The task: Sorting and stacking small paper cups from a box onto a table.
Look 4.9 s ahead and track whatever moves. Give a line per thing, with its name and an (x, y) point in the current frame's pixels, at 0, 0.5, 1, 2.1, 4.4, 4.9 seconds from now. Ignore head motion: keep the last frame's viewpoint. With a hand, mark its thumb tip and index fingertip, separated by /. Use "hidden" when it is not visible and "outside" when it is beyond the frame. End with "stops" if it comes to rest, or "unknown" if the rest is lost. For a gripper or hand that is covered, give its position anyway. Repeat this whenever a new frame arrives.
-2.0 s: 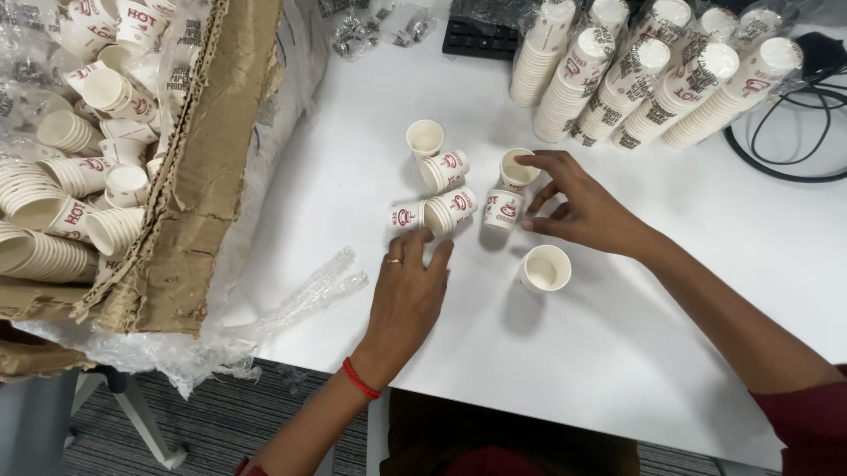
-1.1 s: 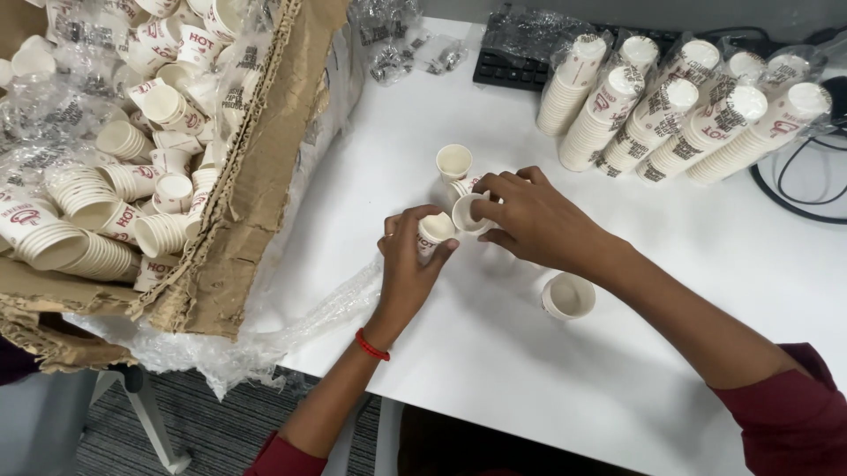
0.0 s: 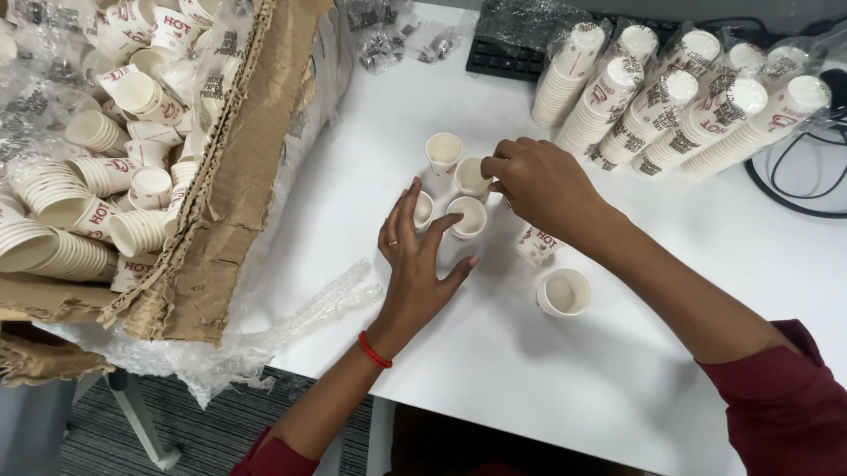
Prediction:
short stack of paper cups: (472, 177) (487, 186) stops
white paper cup with red print: (537, 245) (516, 234) (501, 221) (510, 213) stops
bunch of paper cups: hidden hidden hidden (150, 202) (388, 76) (413, 67)
left hand: (480, 260)/(458, 219) (472, 255)/(451, 219) (464, 251)/(449, 220) (134, 255)/(99, 175) (343, 47)/outside (440, 128)/(428, 56)
right hand: (499, 187)/(492, 172) (535, 232)/(542, 218) (525, 236)/(510, 222) (222, 215)/(163, 175) (460, 76)/(466, 16) (464, 122)/(428, 48)

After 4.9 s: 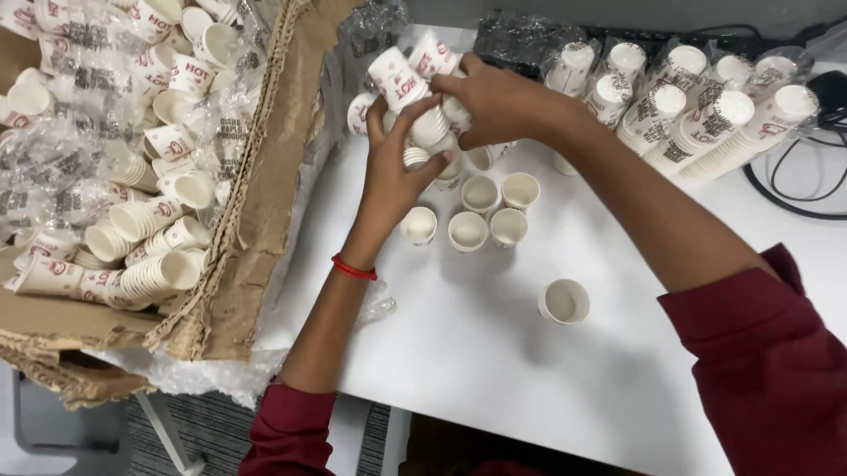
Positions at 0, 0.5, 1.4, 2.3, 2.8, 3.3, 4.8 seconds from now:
tall stack of paper cups: (564, 301) (564, 301) (591, 345) (560, 339) (559, 341) (554, 345) (562, 342)
short stack of paper cups: (467, 231) (467, 231) (467, 231) (467, 231) (500, 268) (586, 341) hidden
short stack of paper cups: (479, 196) (479, 196) (479, 196) (479, 196) (479, 196) (479, 196) (576, 269)
white paper cup with red print: (520, 192) (520, 192) (520, 192) (520, 192) (520, 192) (520, 192) (591, 251)
white paper cup with red print: (508, 227) (508, 227) (538, 249) (567, 339) hidden hidden hidden
bunch of paper cups: (421, 106) (427, 170) stops
left hand: (446, 159)/(434, 96) (416, 168)/(408, 126) (601, 375)/(587, 311) (559, 364)/(547, 315) (560, 367)/(548, 320) (564, 366)/(553, 320) (564, 365)/(546, 318)
right hand: (469, 152)/(434, 84) (527, 152)/(512, 137) (556, 265)/(549, 258) (591, 349)/(581, 341) (522, 293)/(507, 287) (616, 349)/(609, 351) (597, 288)/(603, 264)

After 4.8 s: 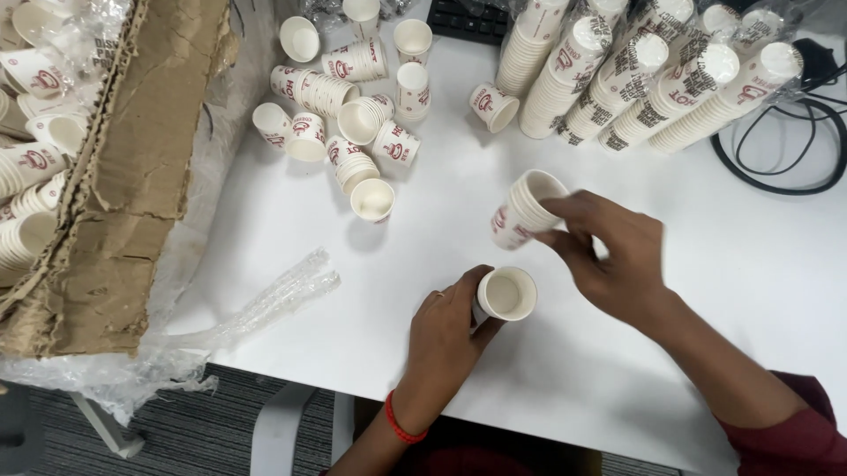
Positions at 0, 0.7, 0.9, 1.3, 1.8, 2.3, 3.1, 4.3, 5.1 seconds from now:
tall stack of paper cups: (504, 295) (513, 294) (511, 294) (510, 295) (501, 297) (515, 295) (510, 297) (521, 301) (512, 299)
white paper cup with red print: (372, 200) (372, 200) (372, 200) (372, 200) (372, 200) (389, 201) (518, 291) hidden hidden
white paper cup with red print: (494, 107) (494, 107) (494, 107) (533, 213) (509, 303) hidden hidden hidden hidden
white paper cup with red print: (396, 144) (396, 144) (396, 144) (396, 144) (396, 144) (396, 144) (396, 144) (396, 144) (424, 197)
left hand: (504, 319)/(489, 269) (506, 319)/(494, 273) (508, 320)/(492, 274) (506, 316)/(490, 272) (504, 319)/(488, 273) (506, 324)/(491, 275) (507, 322)/(491, 274) (508, 328)/(497, 277) (431, 291)/(419, 241)
right hand: (542, 236)/(549, 208) (550, 187)/(532, 169) (485, 175)/(473, 119) (564, 220)/(585, 194) (524, 322)/(497, 308) (415, 236)/(387, 217) (526, 333)/(537, 298) (459, 153)/(447, 147) (421, 184)/(424, 180)

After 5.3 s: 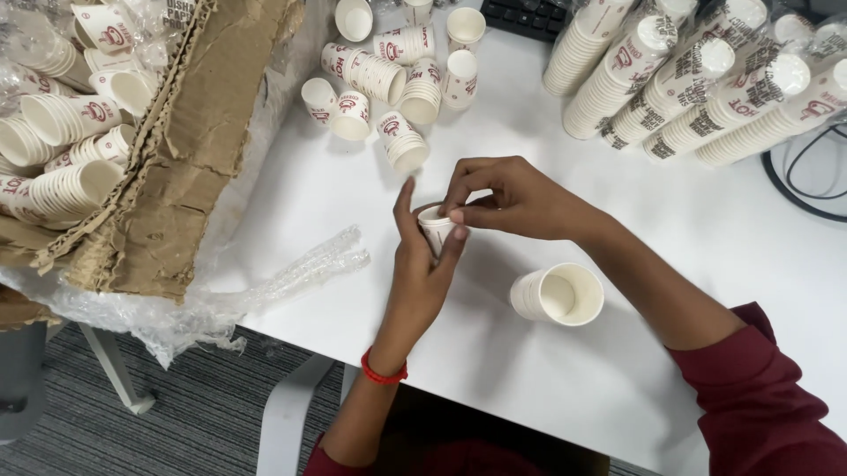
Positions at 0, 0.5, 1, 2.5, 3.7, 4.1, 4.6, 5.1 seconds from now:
tall stack of paper cups: (555, 295) (555, 295) (584, 277) (559, 324) (560, 321) (629, 266) (636, 273) (587, 302)
clear printed plastic sleeve: hidden hidden hidden hidden hidden (533, 157) (526, 154) (557, 156)
left hand: (459, 231)/(403, 183) (453, 259)/(422, 211) (549, 316)/(532, 259) (486, 1)/outside unknown
right hand: (456, 214)/(450, 212) (635, 279)/(650, 281) (696, 271)/(698, 243) (560, 364)/(536, 314) (558, 360)/(539, 312) (635, 294)/(621, 242) (645, 297)/(625, 250) (579, 346)/(577, 290)

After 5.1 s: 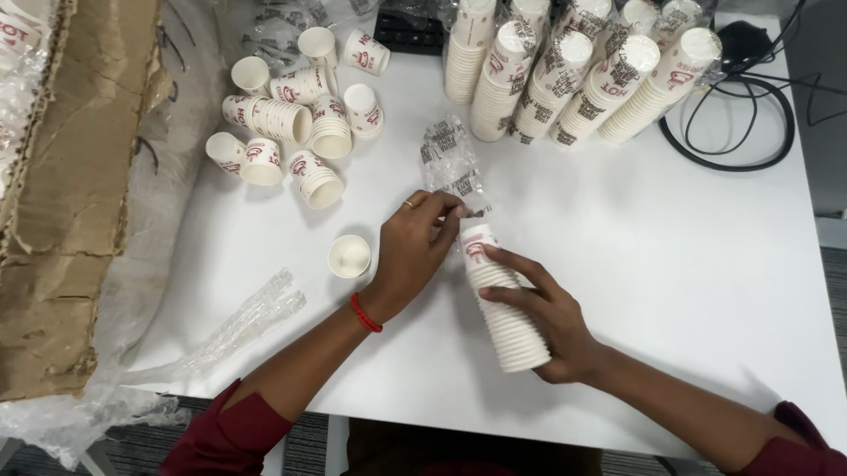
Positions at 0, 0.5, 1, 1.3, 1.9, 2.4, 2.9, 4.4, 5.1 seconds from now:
tall stack of paper cups: (503, 299) (493, 291) (505, 292) (508, 279) (509, 280) (512, 282) (524, 259) (499, 289) (485, 300)
clear printed plastic sleeve: (453, 165) (484, 169) (476, 167) (459, 153) (444, 186) (440, 197) (492, 187) (479, 276) (467, 291)
left hand: (462, 213)/(460, 209) (471, 225)/(471, 226) (465, 227)/(468, 215) (464, 221)/(462, 216) (470, 247)/(480, 221) (483, 237)/(477, 233) (495, 275)/(484, 274) (537, 354)/(494, 354) (532, 370)/(483, 372)
right hand: (505, 342)/(488, 290) (491, 317)/(506, 257) (495, 317)/(527, 252) (494, 313)/(520, 237) (496, 329)/(527, 240) (498, 335)/(522, 231) (521, 295)/(553, 256) (509, 312)/(554, 277) (505, 317)/(534, 296)

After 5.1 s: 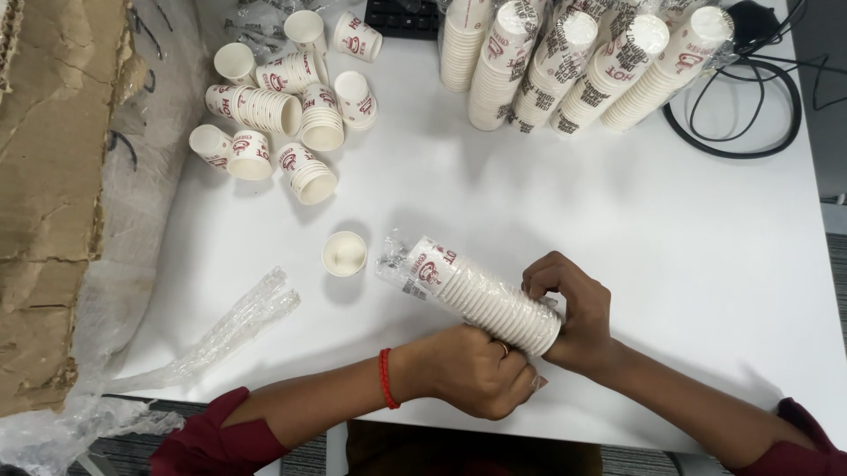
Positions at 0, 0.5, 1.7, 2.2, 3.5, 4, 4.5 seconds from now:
tall stack of paper cups: (484, 297) (508, 260) (529, 219) (537, 239) (507, 282) (433, 204) (744, 133)
clear printed plastic sleeve: (466, 288) (502, 258) (527, 223) (534, 250) (507, 282) (433, 204) (744, 133)
left hand: (534, 370)/(484, 372) (521, 317)/(497, 323) (468, 283)/(472, 279) (498, 294)/(524, 274) (512, 307)/(528, 301) (393, 178)/(389, 173) (483, 218)/(483, 188)
right hand: (506, 314)/(536, 292) (530, 281)/(554, 270) (536, 306)/(533, 307) (531, 294)/(531, 278) (516, 321)/(520, 326) (468, 294)/(483, 254) (701, 181)/(789, 144)

